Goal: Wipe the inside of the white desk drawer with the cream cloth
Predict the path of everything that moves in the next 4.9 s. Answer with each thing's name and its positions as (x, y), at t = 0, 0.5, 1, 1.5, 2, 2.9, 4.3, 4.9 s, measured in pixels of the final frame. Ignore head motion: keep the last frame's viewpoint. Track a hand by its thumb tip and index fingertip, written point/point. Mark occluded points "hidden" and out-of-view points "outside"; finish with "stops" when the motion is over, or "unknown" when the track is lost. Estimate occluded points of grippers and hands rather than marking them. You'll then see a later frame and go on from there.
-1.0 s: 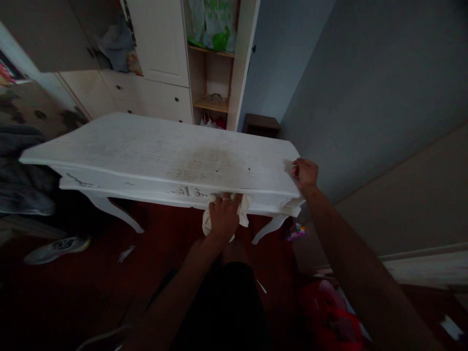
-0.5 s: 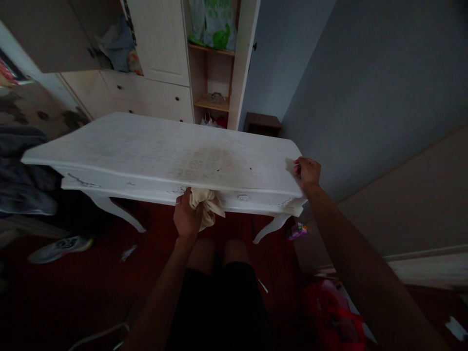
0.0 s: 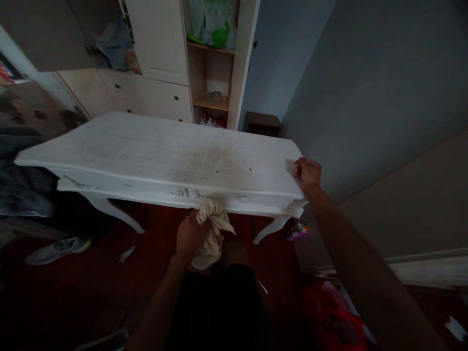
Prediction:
cream cloth: (212, 230) (228, 138) (243, 159) (230, 160) (230, 160) (226, 161) (265, 159) (267, 158)
left hand: (207, 220)/(205, 216) (221, 147)/(214, 125) (242, 165)/(240, 146) (184, 146)/(190, 148) (178, 145)/(183, 145) (175, 144)/(181, 144) (233, 205)/(238, 210) (240, 198)/(245, 202)
right hand: (299, 159)/(295, 163) (299, 158)/(295, 163) (298, 157)/(294, 163) (296, 159)/(292, 164) (292, 161)/(288, 169) (239, 171)/(235, 154) (273, 167)/(281, 155) (274, 166)/(282, 154)

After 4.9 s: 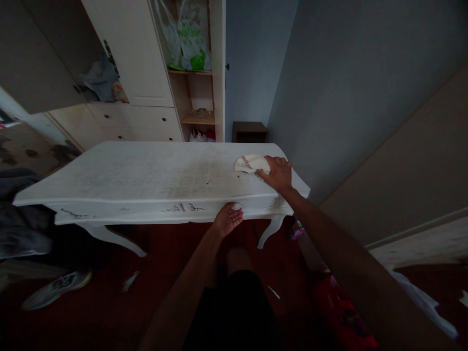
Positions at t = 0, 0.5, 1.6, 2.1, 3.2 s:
cream cloth: (252, 164) (252, 164) (251, 164) (253, 168) (243, 212)
white desk drawer: (234, 206) (237, 219) (239, 251) (240, 249) (236, 250)
left hand: (234, 205)/(239, 208) (237, 232)/(243, 237) (253, 293)/(254, 302) (251, 294)/(254, 308) (247, 301)/(256, 302)
right hand: (259, 170)/(265, 158) (259, 170)/(266, 158) (260, 170)/(265, 159) (260, 175)/(264, 164) (248, 215)/(255, 205)

